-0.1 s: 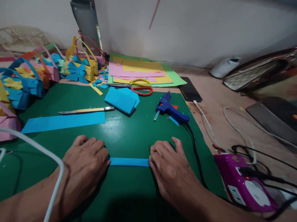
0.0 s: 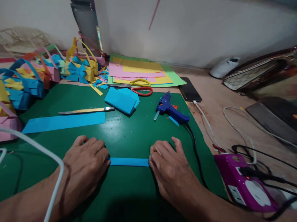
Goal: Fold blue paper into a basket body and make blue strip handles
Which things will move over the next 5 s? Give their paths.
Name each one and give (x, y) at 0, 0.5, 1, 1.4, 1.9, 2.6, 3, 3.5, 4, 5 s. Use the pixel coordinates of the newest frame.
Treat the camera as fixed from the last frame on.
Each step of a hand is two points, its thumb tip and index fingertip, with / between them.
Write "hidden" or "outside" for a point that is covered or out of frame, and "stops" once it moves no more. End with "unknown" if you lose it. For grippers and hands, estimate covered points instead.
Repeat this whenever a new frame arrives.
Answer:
narrow folded blue paper strip: (129, 162) (128, 161) (123, 160) (119, 159) (121, 161) (130, 168) (119, 167) stops
left hand: (108, 155)/(101, 164) (108, 155)/(102, 164) (109, 154)/(103, 161) (108, 154)/(103, 160) (107, 154)/(102, 160) (121, 165)/(115, 171) (111, 169)/(108, 174) (88, 171)/(88, 179) (85, 175)/(86, 167) (86, 162)/(84, 173)
right hand: (153, 159)/(150, 163) (153, 158)/(150, 162) (152, 157)/(139, 151) (133, 165)/(115, 157) (172, 170)/(152, 160) (131, 173)/(127, 171) (124, 164)/(124, 172) (121, 165)/(124, 173) (121, 161)/(123, 172) (122, 159)/(124, 170)

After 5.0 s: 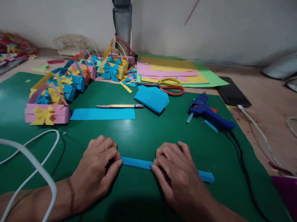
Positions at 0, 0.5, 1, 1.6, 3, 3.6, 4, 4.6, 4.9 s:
narrow folded blue paper strip: (151, 165) (151, 165) (151, 165) (154, 167) (158, 171) (156, 169) (148, 161) (150, 162) (150, 163)
left hand: (120, 155)/(117, 165) (120, 155)/(117, 164) (120, 155)/(117, 164) (116, 154)/(134, 145) (151, 205)/(155, 178) (147, 197)/(145, 174) (142, 187)/(146, 167) (144, 204)/(148, 166) (145, 204)/(150, 166)
right hand: (155, 160)/(155, 171) (156, 159)/(156, 170) (155, 159)/(156, 168) (155, 161)/(151, 160) (175, 162)/(168, 157) (187, 176)/(191, 184) (178, 172)/(181, 179) (186, 177)/(192, 185) (189, 172)/(196, 187)

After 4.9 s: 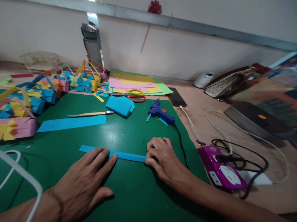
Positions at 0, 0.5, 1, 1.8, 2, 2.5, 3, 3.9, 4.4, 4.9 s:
left hand: (114, 190)/(118, 158) (116, 204)/(119, 156) (116, 205)/(119, 157) (117, 199)/(118, 155) (117, 201)/(119, 155) (109, 201)/(117, 160) (117, 208)/(125, 159) (128, 215)/(135, 159) (127, 196)/(133, 155) (120, 152)/(120, 156)
right hand: (147, 155)/(151, 164) (146, 155)/(148, 160) (145, 155)/(146, 158) (140, 162)/(122, 154) (140, 162)/(122, 154) (142, 162)/(122, 155) (142, 165)/(126, 156) (152, 156)/(143, 159) (147, 158)/(146, 155) (142, 155)/(145, 160)

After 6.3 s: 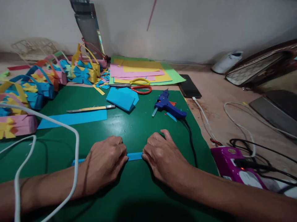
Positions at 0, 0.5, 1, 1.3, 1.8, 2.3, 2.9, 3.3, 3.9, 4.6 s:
narrow folded blue paper strip: (129, 157) (129, 156) (128, 156) (131, 156) (129, 156) (129, 157) (125, 156) (129, 155) (116, 157) (112, 157)
left hand: (125, 153)/(120, 160) (124, 154)/(121, 159) (124, 154)/(121, 160) (126, 153)/(125, 157) (125, 153)/(122, 160) (126, 154)/(120, 160) (124, 156)/(140, 156) (125, 158)/(146, 157) (105, 162)/(119, 160) (58, 163)/(76, 157)
right hand: (145, 151)/(149, 159) (144, 150)/(149, 158) (149, 149)/(152, 157) (153, 149)/(150, 154) (145, 164)/(132, 158) (150, 164)/(138, 157) (170, 159)/(159, 151) (160, 164)/(148, 155) (161, 163)/(149, 155) (161, 161)/(149, 154)

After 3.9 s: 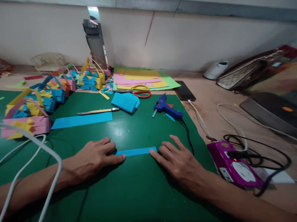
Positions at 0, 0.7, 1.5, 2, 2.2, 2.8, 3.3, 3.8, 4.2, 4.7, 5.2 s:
narrow folded blue paper strip: (122, 154) (119, 153) (116, 152) (120, 154) (121, 154) (129, 155) (123, 155) (125, 156) (124, 154) (125, 151) (131, 129)
left hand: (112, 159)/(124, 157) (70, 159)/(86, 154) (97, 151)/(98, 153) (108, 186)/(112, 157) (99, 176)/(104, 157) (100, 171)/(104, 157) (120, 186)/(123, 154) (96, 180)/(98, 154) (89, 172)/(89, 155) (81, 108)/(96, 104) (129, 156)/(132, 137)
right hand: (163, 157)/(151, 151) (163, 155)/(151, 150) (121, 153)/(121, 152) (126, 161)/(121, 156) (142, 162)/(133, 156) (162, 161)/(149, 147) (139, 166)/(127, 153) (175, 165)/(157, 153) (173, 164)/(158, 154) (152, 156)/(147, 158) (149, 130)/(146, 134)

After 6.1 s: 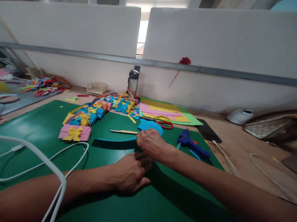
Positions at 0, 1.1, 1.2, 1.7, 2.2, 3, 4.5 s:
wide blue paper strip: (122, 141) (163, 188) (164, 188) (162, 184) (157, 177) stops
left hand: (148, 179)/(149, 168) (150, 185)/(150, 186) (152, 185)/(151, 187) (143, 186)/(144, 191) (147, 179)/(144, 189) (143, 170)/(137, 179) (144, 170)/(137, 178)
right hand: (143, 142)/(141, 143) (185, 199)/(177, 193) (179, 199)/(172, 191) (179, 194)/(177, 206) (175, 187)/(177, 199) (175, 182)/(174, 189) (178, 185)/(174, 191)

